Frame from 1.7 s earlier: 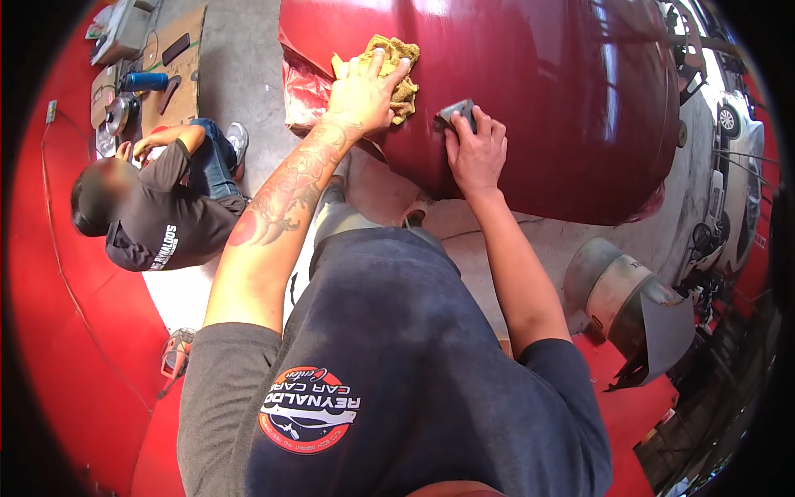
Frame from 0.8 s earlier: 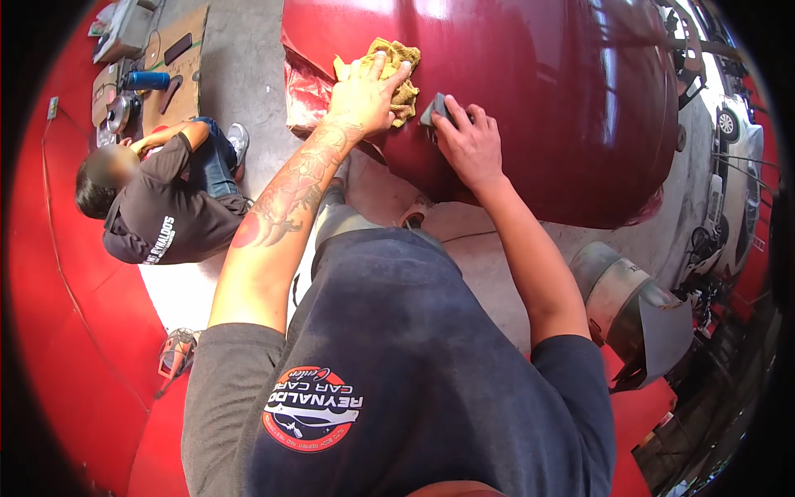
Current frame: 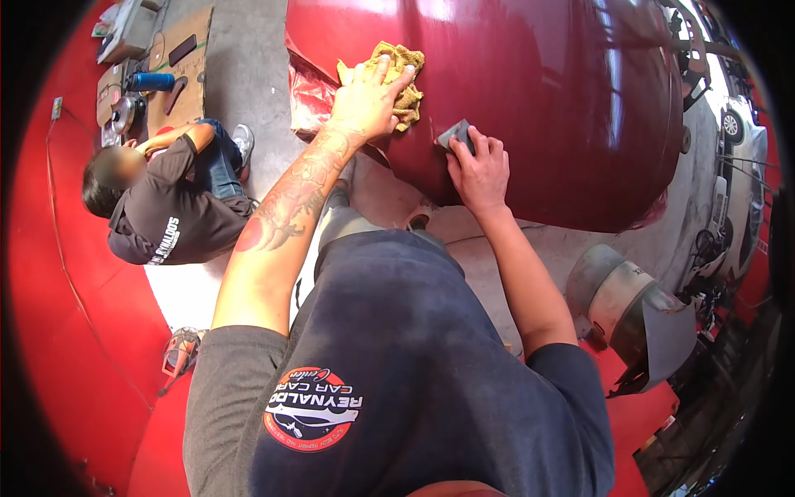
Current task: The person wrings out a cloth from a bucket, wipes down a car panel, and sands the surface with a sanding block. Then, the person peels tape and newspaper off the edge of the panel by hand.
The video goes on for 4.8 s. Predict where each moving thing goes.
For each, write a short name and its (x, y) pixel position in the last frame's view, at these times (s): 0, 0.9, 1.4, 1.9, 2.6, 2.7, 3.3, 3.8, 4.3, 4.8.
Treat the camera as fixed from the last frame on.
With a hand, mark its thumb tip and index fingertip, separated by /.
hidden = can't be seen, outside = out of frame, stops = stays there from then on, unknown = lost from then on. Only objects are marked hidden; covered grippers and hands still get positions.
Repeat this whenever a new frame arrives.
yellow cloth: (395, 77) (384, 65) (408, 181) (372, 206) (375, 225) (396, 227) (450, 233) (451, 256) (449, 254) (449, 247)
grey sanding block: (456, 137) (444, 158) (452, 185) (437, 30) (467, 194) (461, 196) (437, 208) (438, 222) (435, 222) (435, 215)
sandpaper sheet with yellow back: (456, 134) (444, 157) (446, 176) (410, 185) (411, 208) (430, 214) (459, 205) (463, 226) (465, 225) (466, 219)
left hand: (391, 115)/(413, 68) (377, 99)/(386, 64) (399, 198)/(432, 145) (362, 216)/(384, 190) (365, 232)/(387, 210) (384, 236)/(408, 216) (446, 246)/(466, 195) (422, 188)/(434, 148) (427, 147)/(439, 111) (420, 149)/(432, 112)
right hand: (453, 149)/(454, 131) (446, 176)/(448, 162) (463, 161)/(439, 159) (457, 47)/(444, 26) (470, 206)/(468, 178) (466, 212)/(465, 187) (457, 246)/(445, 222) (477, 260)/(452, 230) (475, 258)/(450, 235) (474, 251)/(450, 227)

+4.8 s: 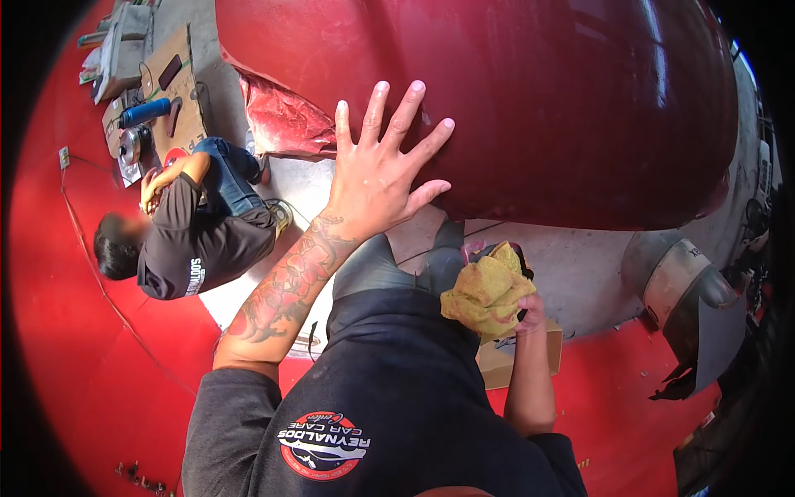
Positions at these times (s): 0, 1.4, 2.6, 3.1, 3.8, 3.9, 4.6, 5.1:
yellow cloth: (489, 293) (484, 283) (445, 272) (425, 201) (455, 175) (460, 192) (545, 278) (640, 309)
sandpaper sheet with yellow back: (512, 255) (442, 266) (526, 282) (532, 276) (536, 282) (539, 280) (575, 308) (573, 360)
left hand: (441, 185)/(452, 127) (451, 291)/(463, 245) (438, 280)/(432, 243) (419, 211)/(398, 164) (446, 208)/(456, 156) (448, 228)/(466, 183) (531, 296)/(553, 260) (635, 320)/(649, 293)
right hand: (520, 303)/(493, 261) (510, 297)/(491, 254) (548, 302)/(527, 261) (546, 290)/(538, 258) (551, 287)/(543, 263) (553, 284)/(545, 261) (585, 316)/(581, 294) (580, 366)/(579, 353)

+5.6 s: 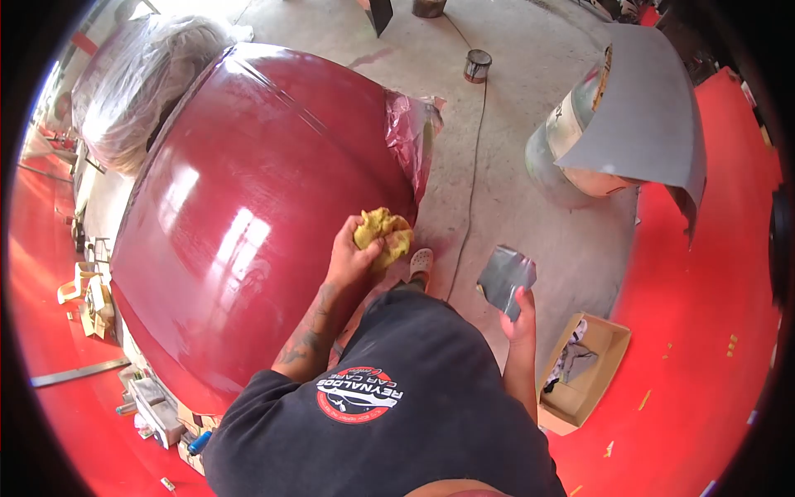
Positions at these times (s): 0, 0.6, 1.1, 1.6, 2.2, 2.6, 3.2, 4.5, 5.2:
yellow cloth: (384, 236) (452, 167) (460, 120) (407, 97) (363, 66) (329, 62) (255, 63) (180, 177) (180, 177)
sandpaper sheet with yellow back: (506, 281) (574, 190) (591, 155) (539, 51) outside outside outside (170, 114) (168, 181)
left hand: (381, 240)/(370, 226) (481, 127)/(477, 116) (484, 79)/(473, 76) (419, 44)/(405, 43) (358, 15)/(353, 17) (301, 17)/(299, 24) (229, 34)/(230, 40) (159, 132)/(166, 141) (216, 50)/(221, 50)
right hand: (523, 290)/(515, 267) (611, 165)/(594, 145) (604, 116)/(604, 115) (544, 7)/(534, 10) outside outside outside (149, 112)/(155, 115) (141, 159)/(147, 168)

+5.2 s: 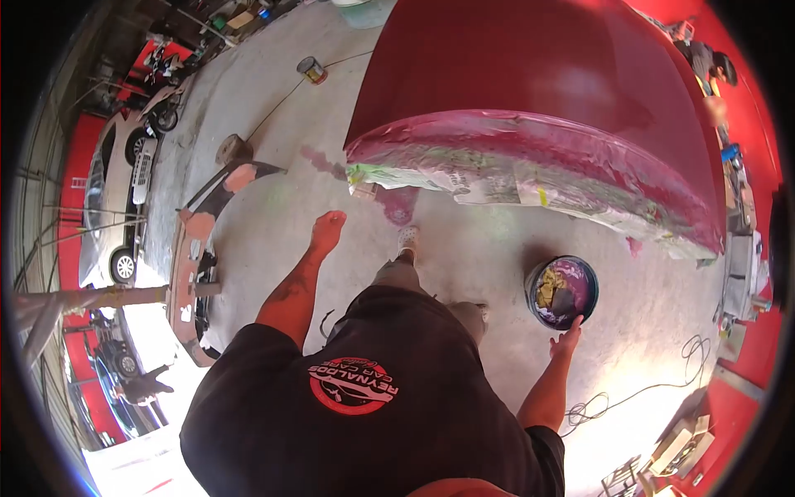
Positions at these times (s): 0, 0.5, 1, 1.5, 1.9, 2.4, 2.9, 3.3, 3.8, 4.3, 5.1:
long taped masking newspaper: (609, 193) (609, 193) (609, 193) (609, 193) (609, 193) (609, 193) (503, 127) (535, 134) (558, 145) (582, 149) (593, 161)
short taped masking newspaper: (441, 162) (441, 162) (421, 178) (394, 167) (388, 169) (388, 168) (378, 169) (395, 161) (385, 153) (390, 148) (391, 168)
left hand: (344, 215)/(342, 214) (352, 151)/(355, 153) (367, 156)/(366, 157) (356, 159)/(354, 146) (360, 153)/(358, 144) (375, 147)/(374, 133) (395, 156)/(395, 140) (416, 148)/(416, 132) (413, 154)/(416, 147) (461, 137)/(470, 126) (446, 182)/(457, 189)
right hand: (580, 313)/(576, 324) (412, 227)/(437, 214) (370, 160)/(380, 135) (374, 156)/(391, 133) (394, 143)/(408, 123) (396, 140)/(408, 126) (414, 137)/(427, 121) (438, 137)/(466, 118) (447, 147)/(471, 141) (462, 154)/(484, 148) (476, 170)/(485, 162)

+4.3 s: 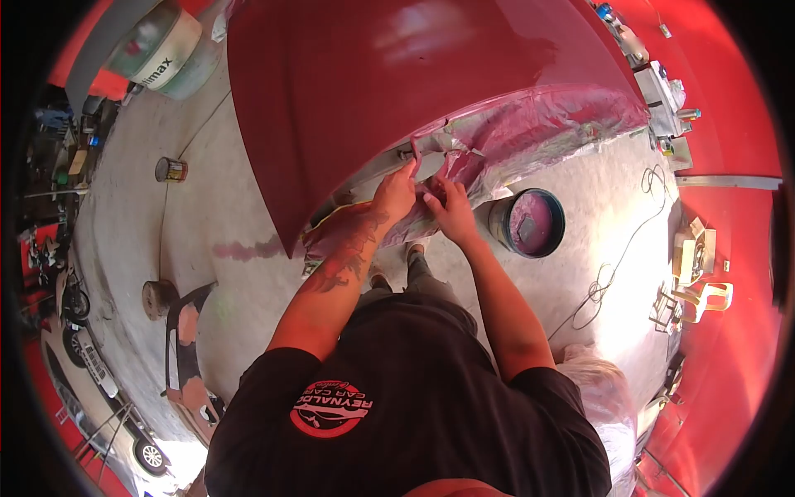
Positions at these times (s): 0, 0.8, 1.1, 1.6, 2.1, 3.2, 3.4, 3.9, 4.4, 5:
long taped masking newspaper: (540, 134) (544, 135) (546, 131) (540, 130) (539, 134) (569, 130) (579, 129) (564, 147) stops
short taped masking newspaper: (348, 234) (349, 241) (454, 209) stops
left hand: (413, 179)/(411, 159) (425, 232)/(438, 230) (439, 196)/(439, 182) (448, 119)/(445, 120) (444, 120)/(440, 121) (506, 155)/(507, 154) (523, 170)/(524, 169) (565, 117)/(555, 104) (572, 85)/(563, 87) (560, 101)/(556, 103)
right hand: (426, 197)/(439, 176) (443, 200)/(442, 184) (469, 180)/(478, 170) (516, 181)/(509, 171) (553, 170)/(549, 163) (522, 117)/(535, 101) (538, 129)/(541, 120) (536, 164)/(532, 158) (550, 150)/(545, 132) (552, 142)/(547, 129)

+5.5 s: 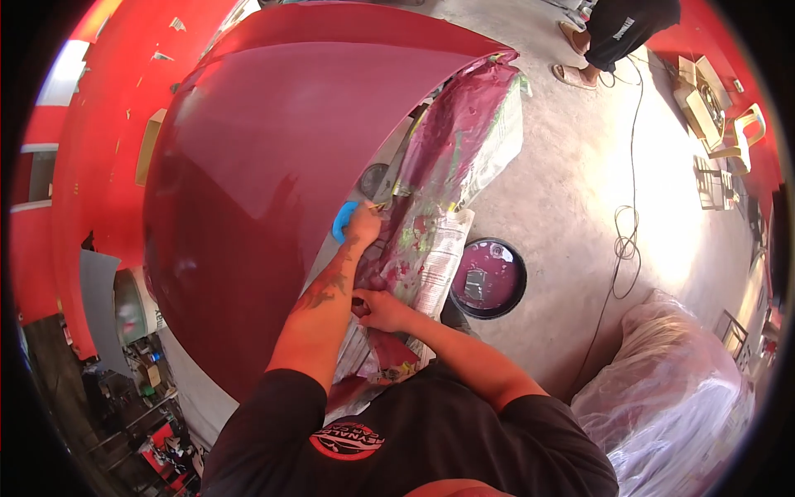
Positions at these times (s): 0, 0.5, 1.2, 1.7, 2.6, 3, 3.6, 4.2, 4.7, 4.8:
long taped masking newspaper: (441, 199) (448, 203) (482, 216) (508, 240) (572, 193) (540, 190) (549, 252) (568, 266) (578, 331) (577, 343)
short taped masking newspaper: (348, 385) (348, 385) (348, 385) (348, 385) (337, 407) (337, 395) (364, 413) (426, 436) (419, 416) (421, 402)
left hand: (374, 209)/(371, 208) (399, 250)/(396, 242) (448, 288)/(443, 285) (453, 379)/(428, 353) (374, 409)/(350, 400) (345, 397)/(325, 387) (361, 456)/(360, 457) (428, 469)/(429, 468) (405, 430)/(400, 425) (423, 411)/(418, 403)
right hand: (361, 320)/(351, 296) (360, 319)/(357, 299) (463, 237)/(439, 240) (514, 248)/(498, 250) (633, 205)/(624, 201) (651, 267)/(656, 256) (705, 272)/(705, 258) (748, 277)/(741, 252) (694, 330)/(684, 297) (662, 334)/(656, 303)

